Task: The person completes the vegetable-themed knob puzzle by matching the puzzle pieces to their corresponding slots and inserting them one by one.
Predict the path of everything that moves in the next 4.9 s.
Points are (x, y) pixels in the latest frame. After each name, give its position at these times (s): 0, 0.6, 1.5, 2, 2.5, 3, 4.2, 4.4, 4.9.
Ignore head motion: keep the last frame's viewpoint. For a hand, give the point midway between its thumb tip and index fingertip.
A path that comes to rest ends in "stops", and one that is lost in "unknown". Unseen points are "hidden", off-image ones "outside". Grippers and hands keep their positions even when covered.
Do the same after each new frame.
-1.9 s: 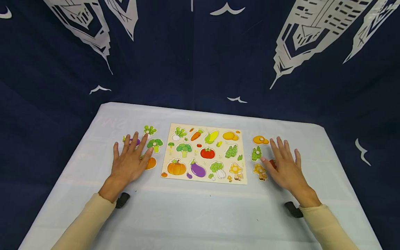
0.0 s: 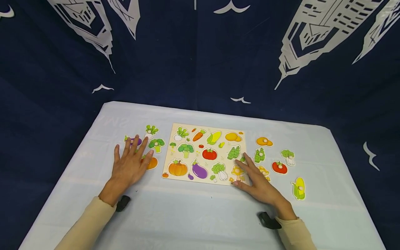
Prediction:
left hand: (154, 145) (153, 146) (152, 152) (150, 160) (151, 160) (152, 163) (154, 163) (155, 163) (160, 162)

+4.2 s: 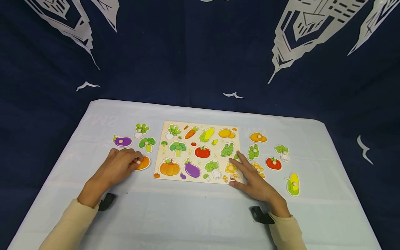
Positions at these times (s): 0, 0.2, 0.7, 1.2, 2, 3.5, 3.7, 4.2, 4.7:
orange pumpkin puzzle piece: (141, 162) (143, 163) (147, 162) (155, 163) (167, 167) stops
left hand: (144, 163) (146, 163) (150, 163) (159, 163) (172, 166) (175, 168) (173, 167) (164, 156) (156, 146)

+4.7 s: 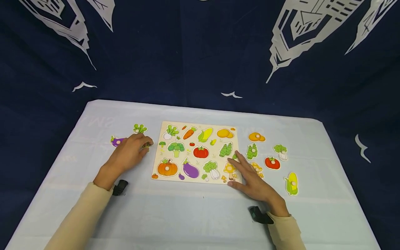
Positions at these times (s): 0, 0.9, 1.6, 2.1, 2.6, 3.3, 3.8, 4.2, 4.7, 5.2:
green broccoli puzzle piece: (145, 144) (145, 144) (146, 144) (147, 144) (151, 142) (159, 144) (166, 144) (172, 147) (176, 148) (176, 148)
left hand: (154, 147) (149, 144) (150, 145) (151, 145) (155, 143) (164, 144) (171, 144) (179, 147) (181, 149) (182, 148)

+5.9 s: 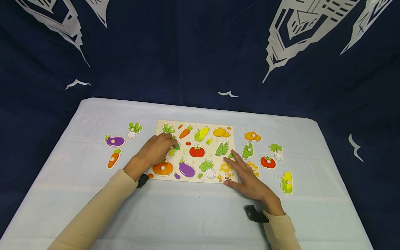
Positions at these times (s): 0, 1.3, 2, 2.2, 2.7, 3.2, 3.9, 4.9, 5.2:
orange carrot puzzle piece: (114, 159) (114, 159) (114, 159) (114, 159) (114, 159) (114, 158) (114, 159) (133, 151) (144, 148)
left hand: (178, 148) (142, 143) (126, 153) (122, 157) (118, 160) (117, 160) (118, 162) (137, 154) (147, 152)

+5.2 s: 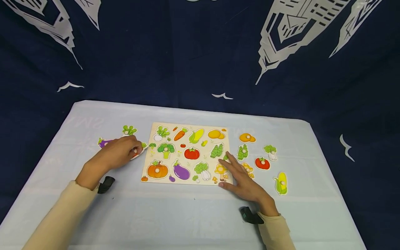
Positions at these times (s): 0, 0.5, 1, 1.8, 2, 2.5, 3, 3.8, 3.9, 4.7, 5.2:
orange carrot puzzle piece: (138, 151) (155, 144) (170, 137) (181, 134) stops
left hand: (141, 154) (158, 145) (174, 140) (184, 136) (184, 136) (183, 137) (182, 137) (178, 131) (174, 130) (144, 130) (133, 135)

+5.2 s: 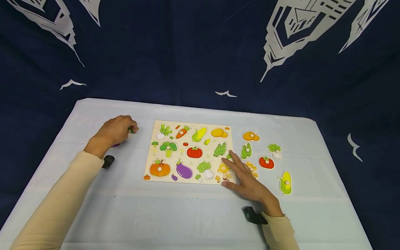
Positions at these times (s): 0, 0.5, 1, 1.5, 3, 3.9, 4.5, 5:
white radish puzzle piece with green leaves: (131, 131) (131, 132) (131, 131) (131, 131) (147, 130) (157, 131) (164, 132) (165, 132)
left hand: (135, 134) (133, 134) (134, 133) (134, 133) (149, 131) (159, 132) (167, 133) (167, 133)

